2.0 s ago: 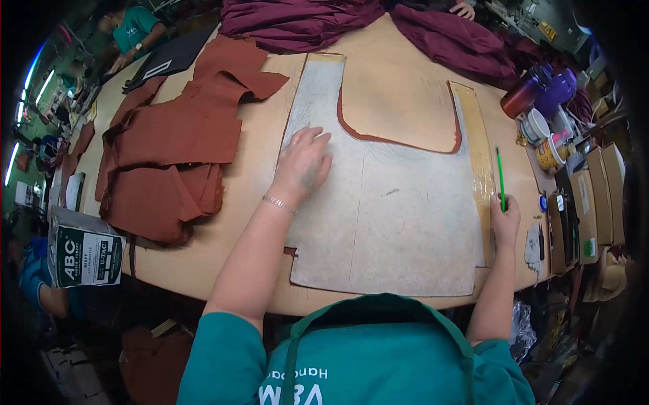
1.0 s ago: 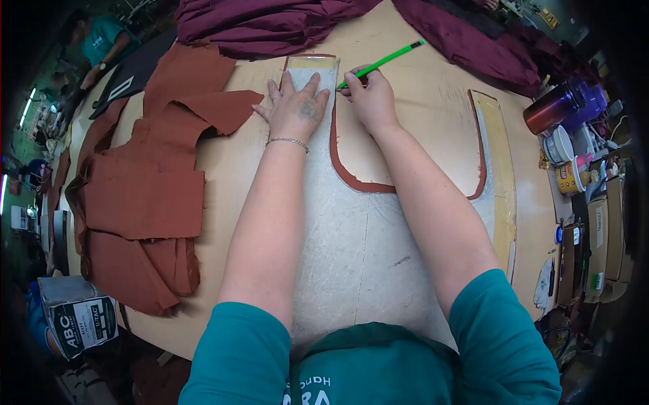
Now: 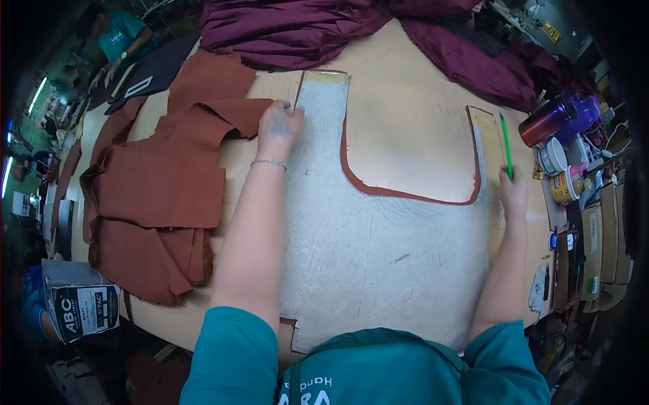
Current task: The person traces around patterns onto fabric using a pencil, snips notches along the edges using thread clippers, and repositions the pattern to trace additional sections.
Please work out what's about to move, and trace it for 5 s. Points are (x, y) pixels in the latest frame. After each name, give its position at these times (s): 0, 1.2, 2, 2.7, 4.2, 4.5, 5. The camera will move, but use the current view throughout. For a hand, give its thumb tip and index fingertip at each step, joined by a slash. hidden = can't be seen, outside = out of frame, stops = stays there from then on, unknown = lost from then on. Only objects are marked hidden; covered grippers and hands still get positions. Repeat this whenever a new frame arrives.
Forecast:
green pencil: (506, 148) (513, 181) (514, 181) (512, 182) (398, 84) (379, 82) (367, 90)
left hand: (300, 108)/(285, 107) (302, 127)/(287, 115) (304, 131)/(291, 121) (306, 117)/(285, 108) (333, 120)/(329, 103) unknown
right hand: (504, 171)/(504, 168) (502, 204)/(508, 205) (504, 201)/(508, 205) (502, 203)/(509, 207) (370, 86)/(365, 91) (349, 92)/(353, 93) (342, 114)/(344, 110)

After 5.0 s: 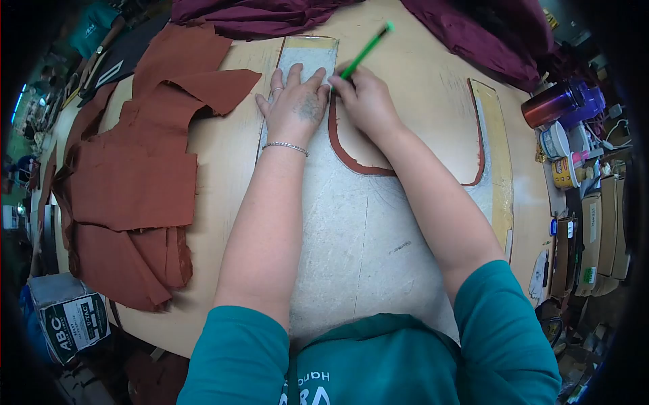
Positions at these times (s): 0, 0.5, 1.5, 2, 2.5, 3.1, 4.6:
green pencil: (363, 55) (410, 154) (429, 147) (342, 93) (435, 135) (506, 162) (343, 93)
left hand: (322, 89)/(319, 73) (318, 90)/(307, 76) (358, 203)/(323, 146) (361, 205)/(323, 145) (417, 263)/(428, 232) (438, 265)/(446, 219) (369, 228)/(354, 189)
right hand: (332, 82)/(334, 78) (363, 169)/(367, 166) (393, 174)/(394, 168) (332, 127)/(336, 120) (406, 162)/(405, 159) (480, 174)/(476, 174) (327, 141)/(331, 129)

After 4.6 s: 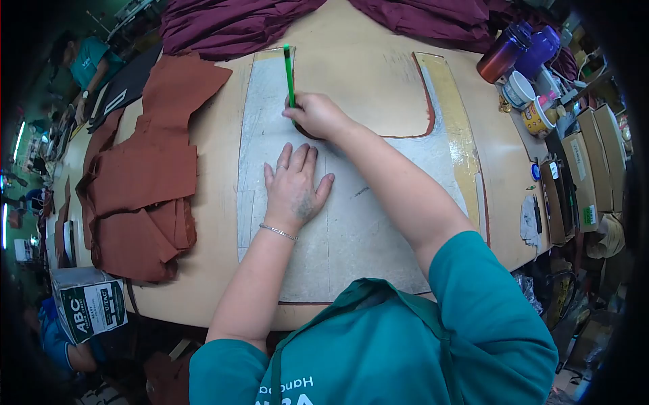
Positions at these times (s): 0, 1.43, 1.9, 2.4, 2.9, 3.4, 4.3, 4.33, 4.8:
green pencil: (290, 83) (434, 102) (481, 84) (467, 103) (466, 101) (467, 101) (439, 104) (438, 104) (439, 61)
left hand: (327, 178)/(311, 150) (413, 198)/(407, 160) (415, 193)/(410, 161) (427, 117)/(428, 102) (427, 117)/(428, 101) (430, 123)/(429, 106) (450, 198)/(448, 169) (450, 198)/(448, 169) (449, 196)/(451, 165)
right hand: (284, 118)/(288, 111) (411, 120)/(414, 122) (477, 106)/(473, 106) (471, 126)/(470, 125) (466, 129)/(469, 126) (466, 128)/(467, 124) (412, 121)/(412, 123) (413, 122)/(413, 123) (427, 80)/(428, 81)

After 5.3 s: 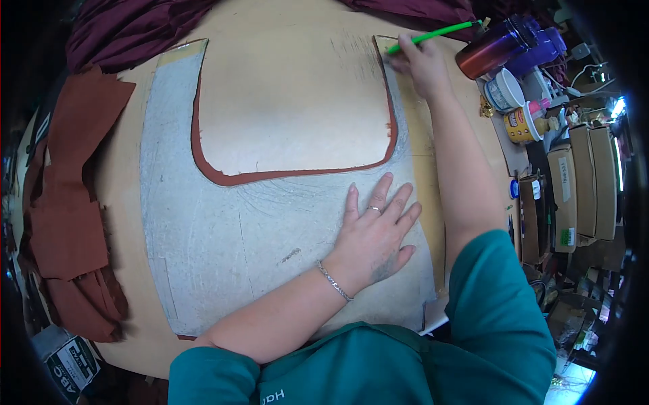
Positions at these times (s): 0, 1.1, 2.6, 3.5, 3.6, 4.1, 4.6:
green pencil: (431, 34) (411, 32) (406, 19) (403, 22) (400, 21) (392, 24) (437, 39)
left hand: (409, 247)/(416, 206) (408, 246)/(415, 206) (409, 246)/(417, 206) (406, 79)/(393, 49) stops
right hand: (399, 36)/(395, 42) (389, 47)/(389, 47) (382, 30)/(385, 31) (391, 16)/(395, 21) (388, 15)/(391, 19) (392, 20)/(400, 20) (429, 33)/(432, 37)

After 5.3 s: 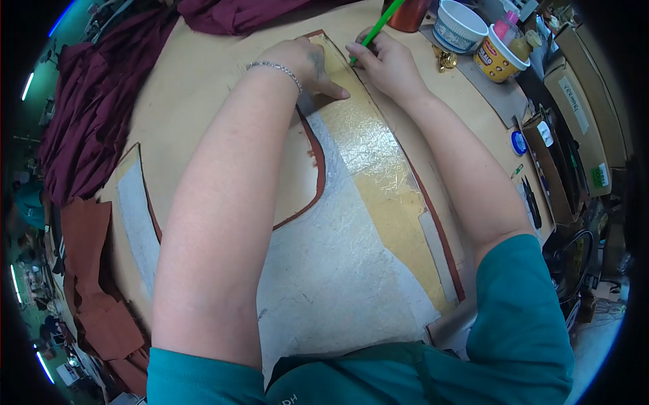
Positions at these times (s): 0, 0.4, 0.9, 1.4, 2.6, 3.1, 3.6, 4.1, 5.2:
green pencil: (377, 27) (353, 15) (350, 27) (345, 21) (474, 147) (435, 96) (437, 111) (490, 218) (483, 214)
left hand: (341, 102)/(309, 65) (344, 100)/(315, 57) (342, 102)/(320, 54) (342, 101)/(317, 52) (409, 215)/(396, 155) (410, 216)/(394, 155) unknown
right hand: (346, 46)/(353, 46) (335, 21)/(339, 23) (337, 30)/(346, 31) (338, 24)/(344, 24) (432, 167)/(432, 164) (403, 130)/(409, 123) (409, 141)/(414, 134) (458, 245)/(462, 237) (450, 244)/(453, 230)

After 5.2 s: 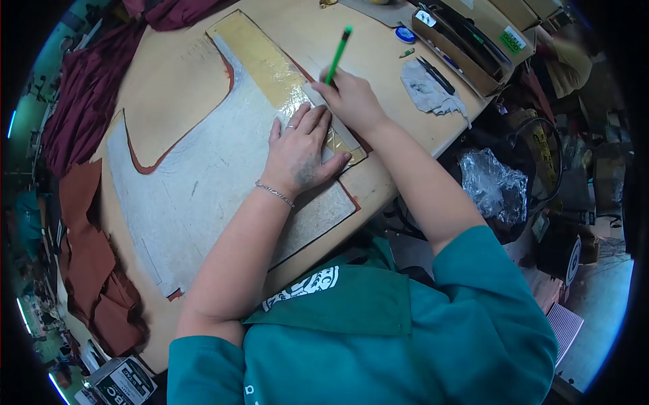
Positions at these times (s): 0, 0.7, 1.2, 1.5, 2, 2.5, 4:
green pencil: (338, 59) (381, 116) (360, 44) (327, 31) (302, 25) (397, 96) (310, 117)
grey U-shaped pattern template with yellow tape: (223, 169) (223, 169) (223, 169) (223, 169) (223, 169) (223, 169) (215, 182)
left hand: (343, 157)/(325, 113) (342, 156)/(324, 114) (300, 111)/(284, 86) (291, 87)/(274, 62) (290, 86)/(274, 61) (190, 154)/(179, 138) (148, 274)/(138, 262)
right hand: (317, 85)/(323, 81) (351, 135)/(359, 128) (325, 56)/(326, 63) (298, 48)/(305, 50) (282, 47)/(291, 45) (380, 125)/(380, 130) (341, 134)/(342, 128)

